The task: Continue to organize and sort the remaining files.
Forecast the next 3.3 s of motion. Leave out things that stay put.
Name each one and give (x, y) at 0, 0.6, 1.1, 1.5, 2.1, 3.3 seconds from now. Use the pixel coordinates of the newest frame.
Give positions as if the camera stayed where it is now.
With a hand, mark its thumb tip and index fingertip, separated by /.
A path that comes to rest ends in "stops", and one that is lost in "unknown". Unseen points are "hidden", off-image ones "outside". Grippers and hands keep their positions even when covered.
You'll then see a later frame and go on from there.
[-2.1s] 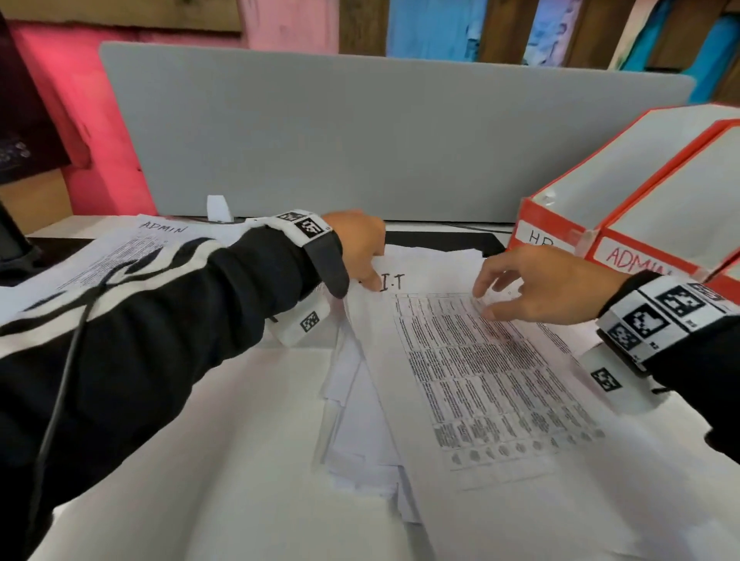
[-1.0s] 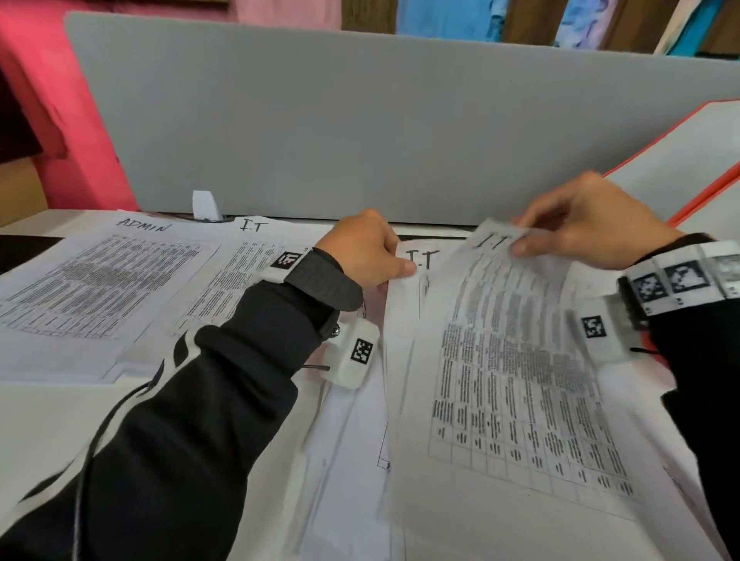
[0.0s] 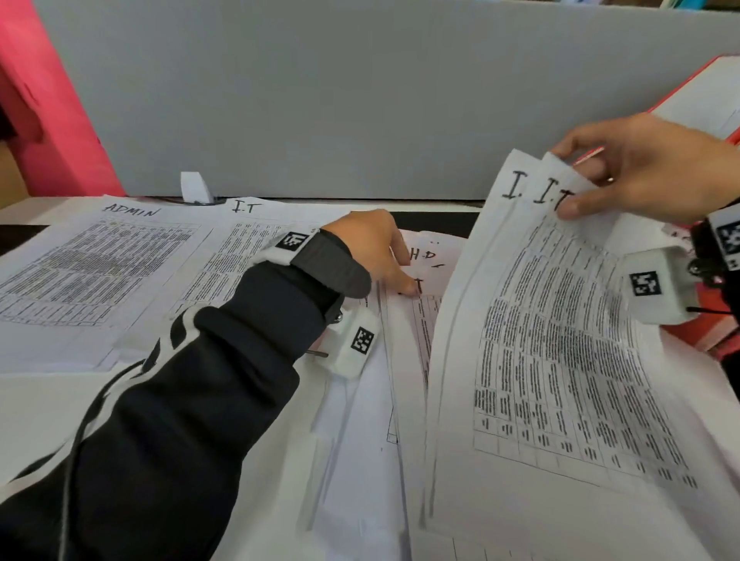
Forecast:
bundle of printed sheets marked IT: (555, 364) (553, 385) (579, 386) (565, 390) (545, 381) (567, 386)
left hand: (420, 287)/(406, 268) (452, 219)/(444, 215) (406, 301)/(401, 275) (415, 262)/(396, 249) (414, 237)/(403, 227) (436, 240)/(420, 250)
right hand: (547, 220)/(538, 183) (497, 241)/(494, 236) (538, 246)/(529, 232) (506, 247)/(494, 241) (471, 249)/(486, 245) (558, 237)/(548, 231)

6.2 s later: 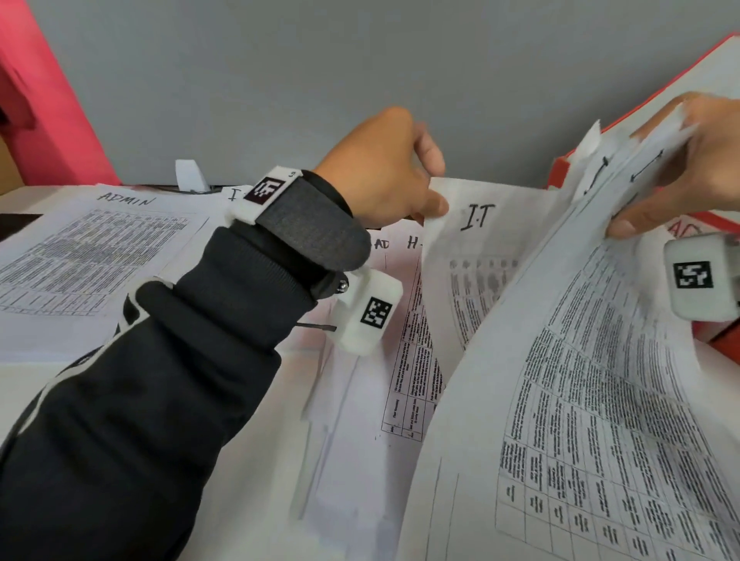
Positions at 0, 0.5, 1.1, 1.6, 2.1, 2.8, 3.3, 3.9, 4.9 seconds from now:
bundle of printed sheets marked IT: hidden (563, 387) hidden hidden hidden (635, 58) (615, 62) (576, 119) (557, 117)

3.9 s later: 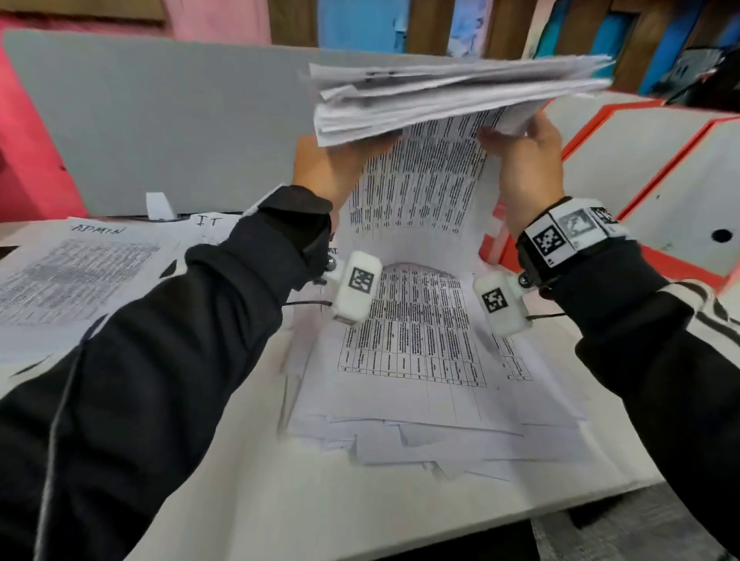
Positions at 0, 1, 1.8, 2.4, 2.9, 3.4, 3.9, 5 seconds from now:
bundle of printed sheets marked IT: (428, 156) (421, 155) (235, 245) (228, 260) (244, 220) stops
bundle of printed sheets marked HR: (416, 330) (416, 330) (416, 330) (416, 330) (416, 330) (416, 330) (416, 330) (487, 338)
left hand: (399, 134)/(378, 125) (390, 168)/(356, 171) (211, 262)/(176, 260) (201, 269)/(166, 264) (251, 338)/(271, 292) (257, 327)/(273, 292) (374, 324)/(363, 275) (372, 270)/(368, 266)
right hand: (479, 139)/(489, 116) (471, 179)/(469, 142) (444, 328)/(431, 294) (445, 330)/(432, 295) (445, 332)/(431, 296) (455, 318)/(443, 292) (397, 294)/(393, 252) (431, 256)/(435, 245)

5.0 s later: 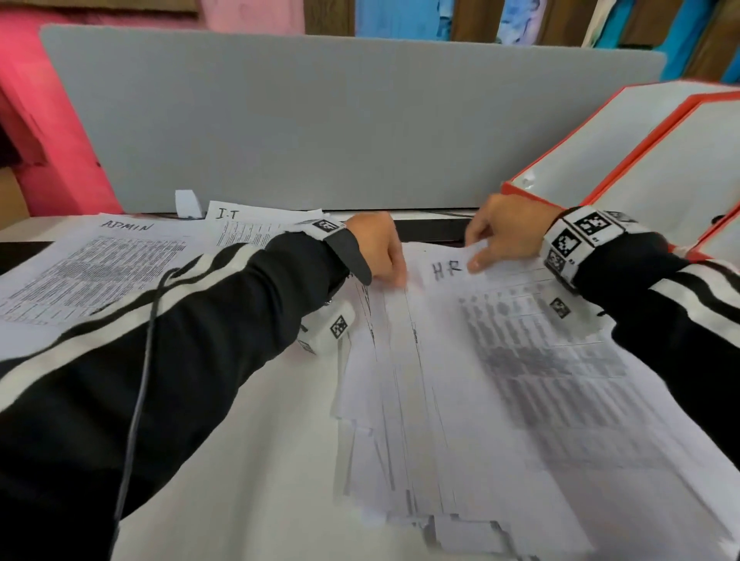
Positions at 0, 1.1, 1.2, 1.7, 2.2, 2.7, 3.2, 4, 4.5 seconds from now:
bundle of printed sheets marked HR: (538, 376) (530, 361) (526, 347) (531, 342) (564, 355) (553, 365) (566, 347) (562, 354) (559, 356)
left hand: (402, 280)/(398, 275) (392, 261)/(380, 252) (397, 264)/(385, 259) (436, 233)/(427, 238) (423, 294)/(403, 276) (434, 230)/(426, 241) (405, 268)/(402, 262) (420, 233)/(418, 233) (420, 232)/(414, 239)
right hand: (469, 267)/(474, 256) (461, 262)/(461, 251) (461, 253)/(462, 246) (472, 257)/(474, 244) (519, 258)/(508, 249) (488, 267)/(490, 248) (530, 246)/(503, 223) (506, 254)/(496, 244) (492, 255)/(483, 243)

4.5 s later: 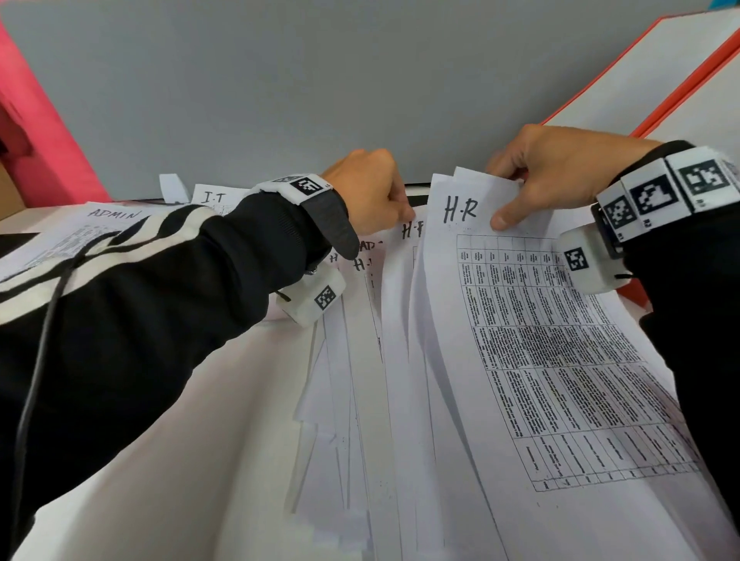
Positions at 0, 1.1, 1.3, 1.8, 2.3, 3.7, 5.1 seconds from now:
left hand: (407, 208)/(400, 217) (399, 248)/(384, 238) (397, 242)/(385, 229) (442, 143)/(444, 186) (388, 253)/(380, 242) (397, 250)/(381, 239) (379, 235)/(368, 232)
right hand: (488, 232)/(477, 219) (540, 215)/(519, 194) (531, 219)/(506, 197) (511, 224)/(479, 189) (528, 224)/(526, 207) (511, 230)/(492, 209) (516, 226)/(497, 209)

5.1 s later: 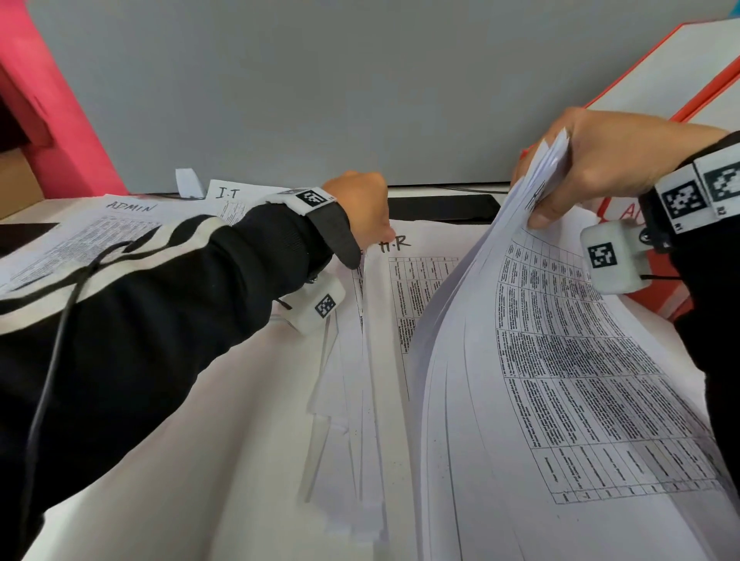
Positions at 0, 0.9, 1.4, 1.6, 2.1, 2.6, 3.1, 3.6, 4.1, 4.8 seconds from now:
bundle of printed sheets marked HR: (567, 370) (556, 372) (561, 371) (559, 370) (556, 370) (558, 370) (561, 372) (563, 369) (495, 286) (471, 78)
left hand: (392, 234)/(381, 231) (470, 177)/(432, 197) (391, 256)/(375, 249) (390, 243)/(373, 243) (422, 207)/(407, 218) (409, 258)/(385, 251) (391, 253)/(379, 241) (524, 167)/(533, 182) (423, 222)/(422, 207) (399, 14)/(376, 37)
right hand: (531, 228)/(513, 211) (510, 234)/(488, 210) (517, 237)/(495, 212) (516, 237)/(490, 215) (494, 239)/(469, 216) (525, 236)/(500, 201) (528, 249)/(507, 222) (541, 243)/(510, 211) (486, 122)/(529, 45) (577, 30)/outside

